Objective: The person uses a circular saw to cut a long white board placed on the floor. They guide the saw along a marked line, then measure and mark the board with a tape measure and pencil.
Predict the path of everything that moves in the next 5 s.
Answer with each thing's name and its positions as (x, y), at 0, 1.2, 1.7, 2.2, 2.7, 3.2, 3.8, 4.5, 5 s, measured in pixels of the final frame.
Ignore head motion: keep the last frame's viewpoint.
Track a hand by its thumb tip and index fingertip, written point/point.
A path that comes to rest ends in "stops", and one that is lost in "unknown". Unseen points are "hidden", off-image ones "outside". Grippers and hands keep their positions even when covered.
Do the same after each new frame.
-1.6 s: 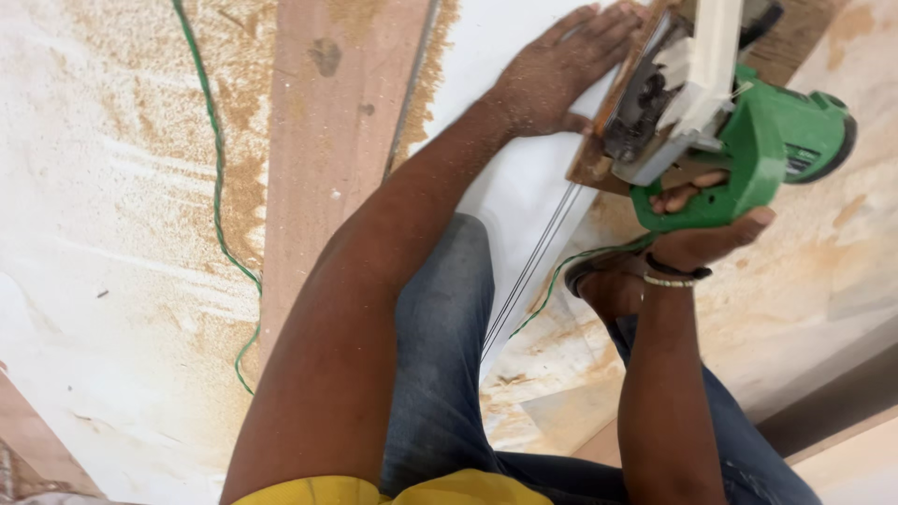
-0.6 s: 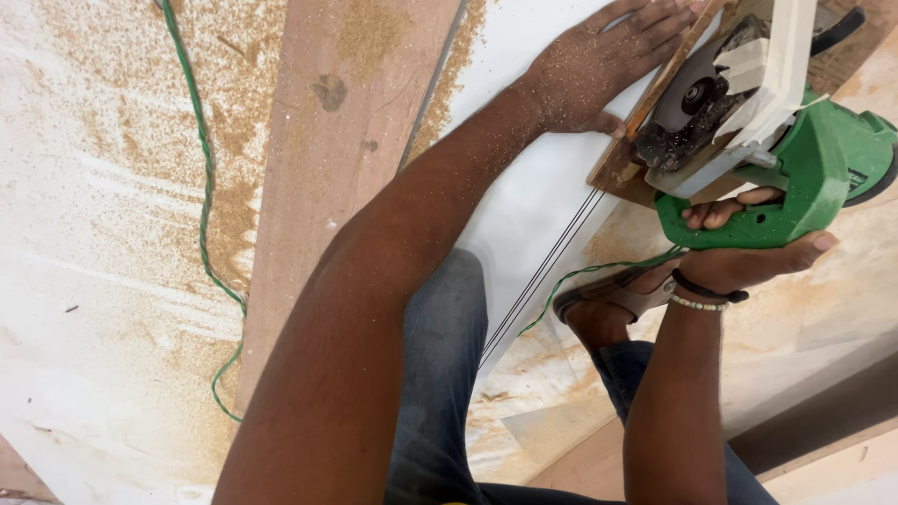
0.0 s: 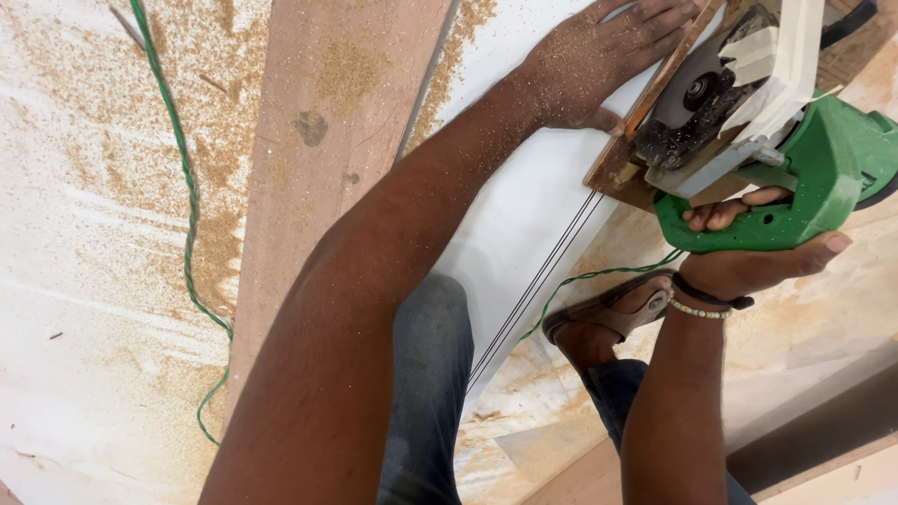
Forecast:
green circular saw with wooden base: (758, 123) (854, 40) (852, 21) outside outside outside outside outside outside
left hand: (607, 134)/(684, 26) (664, 81)/outside (666, 65)/outside (677, 49)/outside (669, 46)/outside (694, 1)/outside outside outside outside
right hand: (854, 261)/(752, 214) (862, 167)/(768, 135) (840, 156)/(753, 133) outside/(820, 109) outside/(844, 99) outside outside outside outside

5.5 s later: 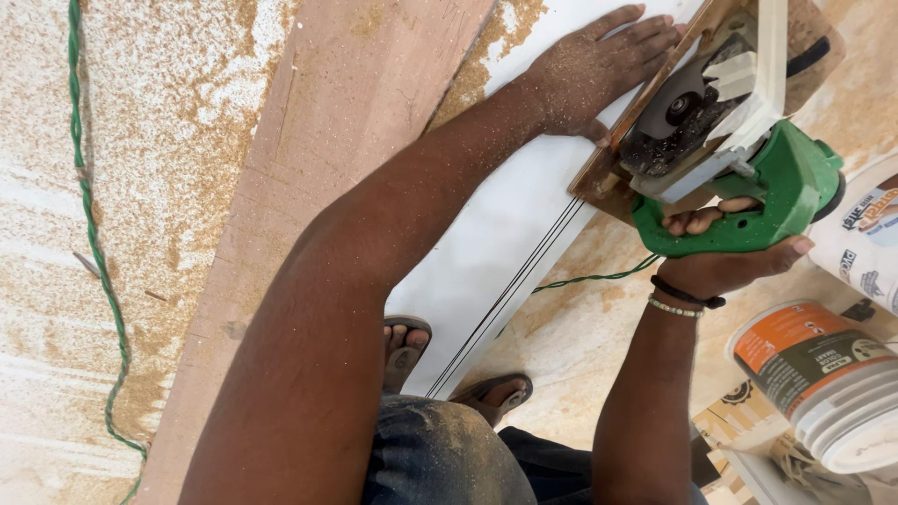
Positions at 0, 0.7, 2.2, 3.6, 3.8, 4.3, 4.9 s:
green circular saw with wooden base: (720, 129) (759, 115) (844, 37) outside (895, 361) outside hidden
green twisted power cord: (104, 274) (104, 274) (104, 274) (104, 274) (104, 274) (104, 274) outside
left hand: (590, 144)/(671, 45) (616, 115)/(696, 7) (665, 45)/outside (591, 75)/(587, 5) (593, 237)/(558, 178) outside outside
right hand: (824, 255)/(729, 210) (852, 229)/(756, 183) outside/(842, 99) outside outside outside unknown

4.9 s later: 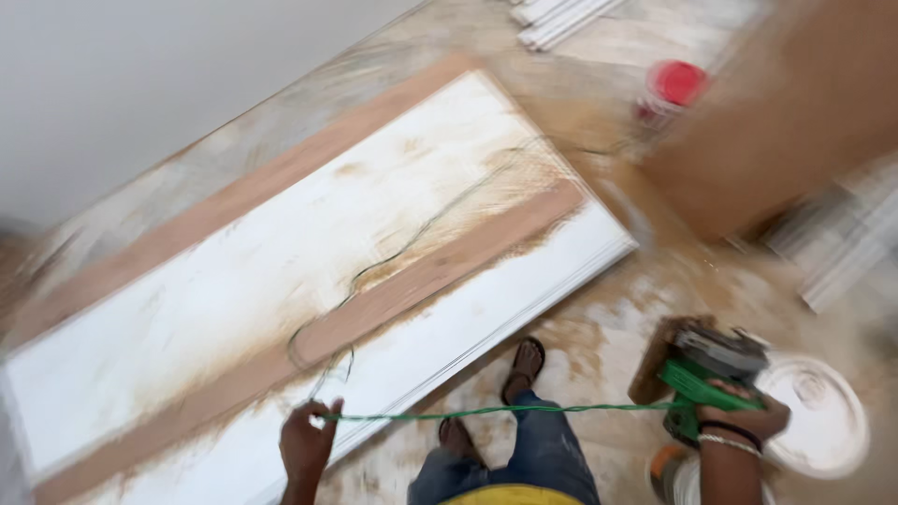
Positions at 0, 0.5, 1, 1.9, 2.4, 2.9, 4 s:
green circular saw with wooden base: (699, 376) (527, 316) (355, 332) outside outside outside outside
green twisted power cord: (344, 417) (360, 468) (364, 449) (335, 434) stops
left hand: (340, 400)/(327, 414) outside outside outside outside outside outside
right hand: (770, 389)/(753, 393) (577, 283)/(569, 292) (367, 293)/(372, 305) outside outside outside outside

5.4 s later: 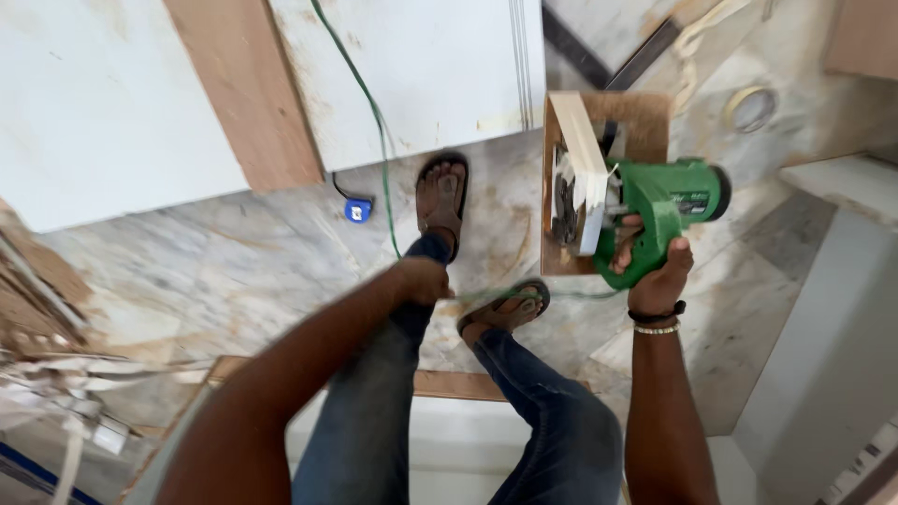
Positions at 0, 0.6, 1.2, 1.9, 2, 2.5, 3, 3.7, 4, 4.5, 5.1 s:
green circular saw with wooden base: (620, 194) (578, 160) (566, 150) (565, 137) (565, 135) (565, 127) (565, 115) (565, 107) (566, 102) (567, 93) (566, 74)
green twisted power cord: (393, 231) (417, 144) stops
left hand: (456, 297)/(439, 295) (515, 160)/(506, 77) (524, 138)/(520, 64) (527, 135)/(520, 72) (525, 135)/(520, 73) (521, 141)/(518, 77) (519, 142)/(515, 75) (520, 137)/(514, 68) (517, 136)/(509, 65) (517, 133)/(508, 57) (516, 114)/(507, 35)
right hand: (688, 239)/(630, 226) (642, 217)/(599, 201) (640, 207)/(596, 195) (644, 196)/(597, 185) (644, 194)/(596, 184) (641, 187)/(598, 177) (648, 176)/(602, 168) (645, 166)/(600, 157) (646, 159)/(599, 155) (647, 147)/(600, 143) (648, 128)/(600, 125)

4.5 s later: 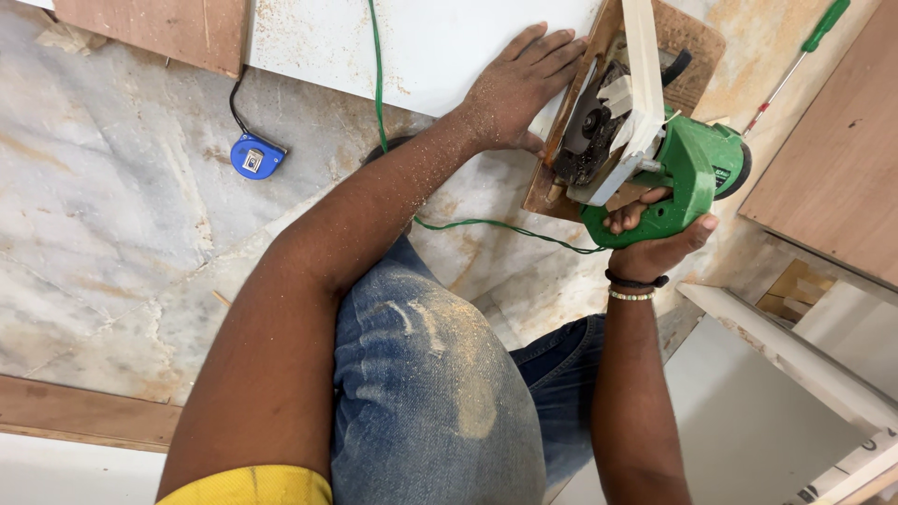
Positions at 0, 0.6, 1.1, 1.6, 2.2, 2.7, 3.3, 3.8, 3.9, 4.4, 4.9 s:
green circular saw with wooden base: (640, 129) (649, 106) (662, 83) (679, 62) (706, 4) outside outside outside outside outside outside
green twisted power cord: (380, 112) (380, 112) (380, 112) (380, 112) (380, 112) (380, 112) (380, 112) (380, 112) (380, 112) (380, 112) (334, 96)
left hand: (534, 154)/(577, 55) (542, 131)/(588, 28) (546, 115)/(596, 6) (555, 98)/outside (580, 50)/outside (599, 12)/outside outside outside outside (600, 3)/outside (450, 194)/(441, 198)
right hand: (723, 227)/(649, 202) (736, 205)/(659, 183) (751, 182)/(669, 163) (765, 156)/(681, 140) (799, 101)/(709, 88) (820, 62)/(724, 57) (867, 1)/(755, 6) outside outside outside outside

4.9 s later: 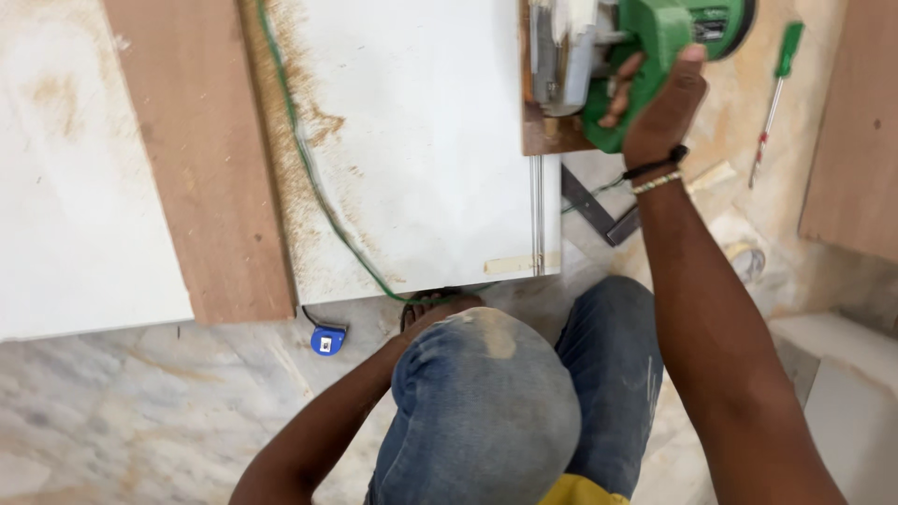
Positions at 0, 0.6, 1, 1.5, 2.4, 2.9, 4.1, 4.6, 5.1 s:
green circular saw with wooden base: (617, 49) (611, 31) (616, 32) (615, 10) outside outside outside outside outside
green twisted power cord: (372, 274) (387, 271) (410, 129) (400, 87) (457, 80) stops
left hand: (476, 323)/(473, 324) (507, 314)/(510, 328) (384, 136)/(362, 155) (411, 59)/outside (518, 78)/outside (513, 49)/outside outside outside outside
right hand: (710, 47)/(631, 67) (720, 40)/(639, 65) (715, 27)/(634, 54) (713, 8)/(632, 37) outside/(645, 0) outside outside outside outside

